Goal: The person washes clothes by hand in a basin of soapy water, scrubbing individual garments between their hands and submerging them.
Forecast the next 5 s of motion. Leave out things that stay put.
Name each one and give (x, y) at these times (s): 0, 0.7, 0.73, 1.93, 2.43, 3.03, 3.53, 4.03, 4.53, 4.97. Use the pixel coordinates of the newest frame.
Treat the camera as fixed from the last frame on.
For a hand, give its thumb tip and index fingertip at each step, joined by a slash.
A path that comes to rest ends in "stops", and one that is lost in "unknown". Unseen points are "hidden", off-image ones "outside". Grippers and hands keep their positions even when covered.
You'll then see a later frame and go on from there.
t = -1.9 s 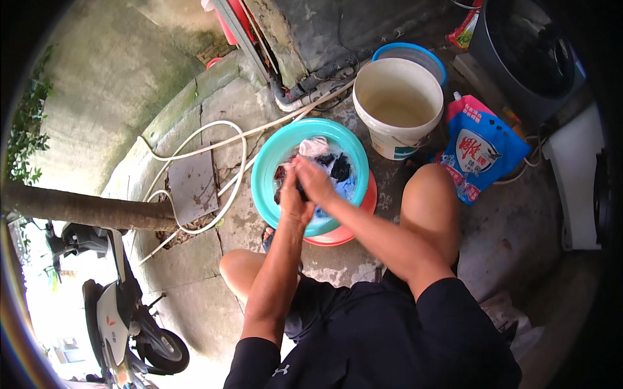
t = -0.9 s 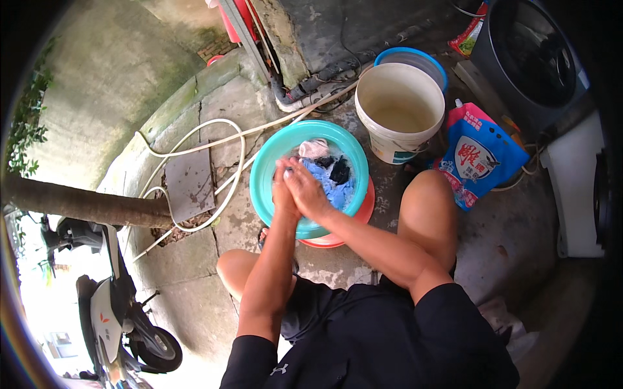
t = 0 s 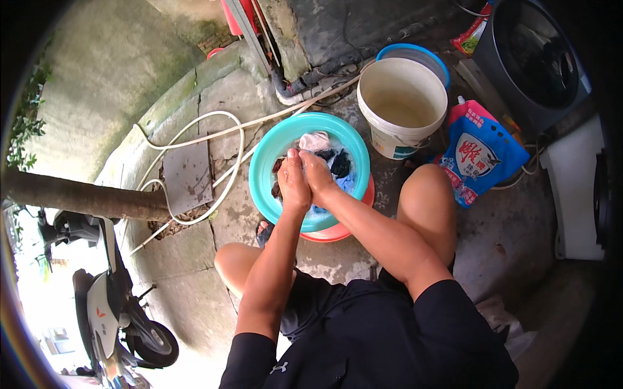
dark navy garment: (304, 175) (317, 175) (317, 180) (320, 188) (260, 185) (313, 180) (293, 168) (281, 167) (273, 167) (275, 171)
left hand: (292, 152)/(310, 156) (294, 161)/(290, 159) (298, 166)/(290, 161) (316, 192)/(313, 191) (257, 179)/(281, 161) (301, 161)/(315, 154) (282, 158)/(293, 156) (280, 160)/(292, 159) (263, 170)/(277, 159) (265, 162)/(274, 153)
right hand: (305, 152)/(293, 160) (328, 155)/(331, 147) (329, 158)/(331, 148) (314, 187)/(315, 184) (264, 178)/(273, 166) (304, 160)/(306, 158) (292, 166)/(295, 158) (287, 169)/(290, 169) (270, 180)/(271, 170) (272, 178)/(272, 164)

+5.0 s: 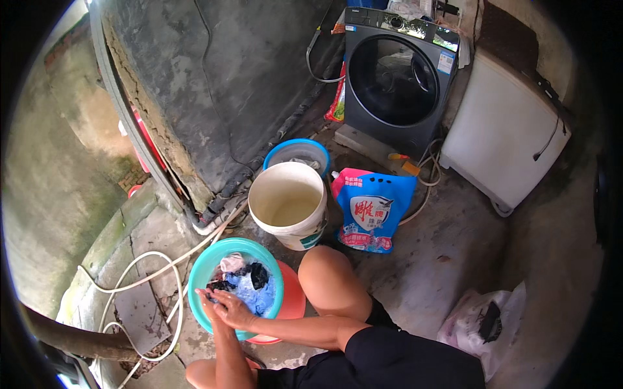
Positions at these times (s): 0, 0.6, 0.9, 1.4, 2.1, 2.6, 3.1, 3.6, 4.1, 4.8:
dark navy garment: (213, 295) (225, 294) (208, 299) (214, 289) (219, 291) (215, 297) (224, 290) (225, 292) (244, 294) (252, 293)
left hand: (203, 290)/(208, 280) (214, 291)/(220, 279) (200, 293)/(204, 280) (214, 291)/(219, 279) (217, 284)/(225, 272) (219, 278)/(230, 272) (235, 278)/(236, 273) (220, 273)/(237, 274) (259, 296)/(243, 285) (273, 305)/(271, 296)
right hand: (212, 301)/(208, 290) (216, 287)/(215, 275) (210, 302)/(205, 290) (214, 294)/(211, 281) (228, 291)/(223, 282) (228, 289)/(225, 279) (233, 264)/(225, 275) (236, 270)/(232, 275) (257, 288)/(253, 284) (255, 271)/(255, 261)

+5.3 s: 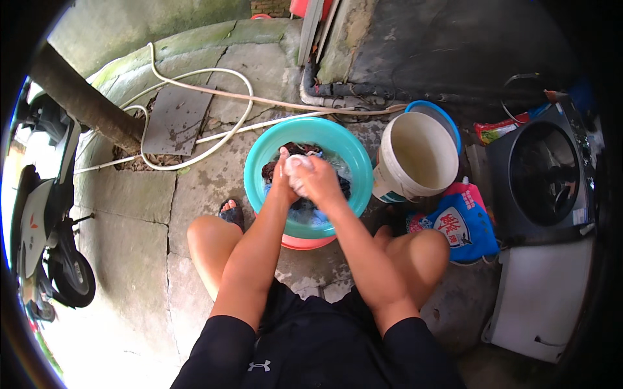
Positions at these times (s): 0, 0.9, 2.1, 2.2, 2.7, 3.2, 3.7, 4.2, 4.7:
pale pink garment: (297, 165) (311, 174) (328, 185) (300, 178) (304, 170) (315, 178) (335, 188) (332, 171) (324, 174)
left hand: (288, 148)/(313, 155) (305, 163)/(316, 173) (322, 171)/(334, 177) (293, 155)/(305, 164) (297, 160)/(307, 170) (309, 172)/(320, 169) (322, 173)/(335, 177) (323, 165)/(335, 171) (303, 151)/(314, 154)
right hand: (297, 164)/(303, 168) (313, 175)/(306, 169) (332, 170)/(328, 166) (294, 181)/(298, 168) (300, 180)/(305, 166) (321, 172)/(328, 162) (333, 167)/(327, 165) (329, 168)/(328, 158) (313, 172)/(306, 164)

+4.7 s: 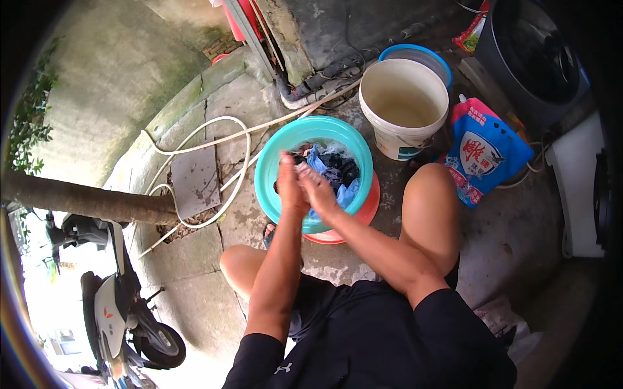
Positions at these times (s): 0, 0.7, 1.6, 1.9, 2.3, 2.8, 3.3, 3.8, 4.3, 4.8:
pale pink garment: (302, 171) (317, 176) (313, 160) (304, 159) (306, 164) (315, 165) (294, 169) (308, 170) (299, 171) (302, 165)
left hand: (284, 160)/(297, 157) (308, 157)/(315, 168) (284, 151)/(284, 152) (326, 186)/(312, 166) (332, 190)/(322, 177) (327, 189)/(317, 175) (286, 165)/(298, 166) (312, 165)/(321, 157) (299, 164)/(310, 164) (301, 161)/(314, 157)
right hand: (302, 172)/(296, 168) (315, 168)/(313, 177) (326, 136)/(336, 140) (323, 158)/(316, 144) (317, 169)/(318, 154) (326, 166)/(329, 156) (290, 175)/(297, 166) (308, 167)/(308, 153) (303, 174)/(307, 162) (303, 167)/(304, 152)

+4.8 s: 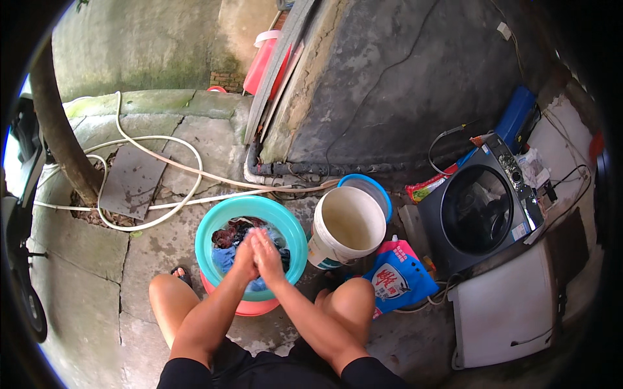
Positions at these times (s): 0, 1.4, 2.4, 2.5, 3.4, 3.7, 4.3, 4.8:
right hand: (257, 239)/(261, 227) (250, 241)/(257, 225) (276, 224)/(280, 212) (291, 219)/(285, 213) unknown

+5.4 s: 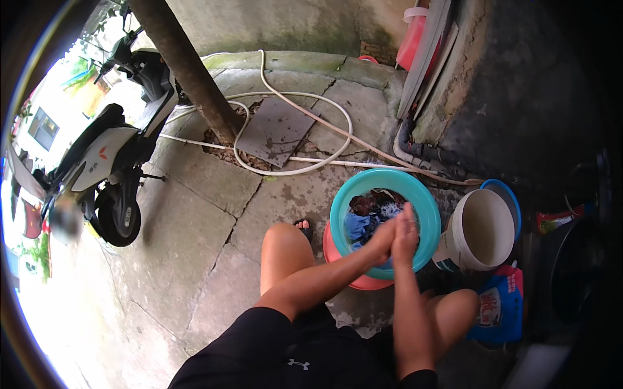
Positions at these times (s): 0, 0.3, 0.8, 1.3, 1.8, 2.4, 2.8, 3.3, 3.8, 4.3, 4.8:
pale pink garment: (400, 227) (387, 218) (396, 220) (398, 221) (386, 225) (397, 217) (390, 210) (383, 210) (380, 211) (370, 219) (388, 234)
left hand: (401, 215)/(411, 218) (387, 197)/(396, 209) (402, 214)/(406, 211) (408, 212)/(401, 225) (389, 197)/(394, 209) (380, 180)/(382, 190) (380, 229)/(382, 204) (375, 252)/(382, 229) (374, 223)/(375, 217) (364, 207)/(374, 213) (388, 207)/(401, 219)
right hand: (405, 218)/(408, 207) (390, 224)/(392, 212) (410, 216)/(394, 211) (405, 217)/(388, 216) (400, 213)/(393, 217) (425, 218)/(427, 211) (405, 214)/(410, 202) (386, 232)/(391, 223) (385, 218)/(387, 219) (357, 211)/(365, 210) (400, 215)/(389, 220)

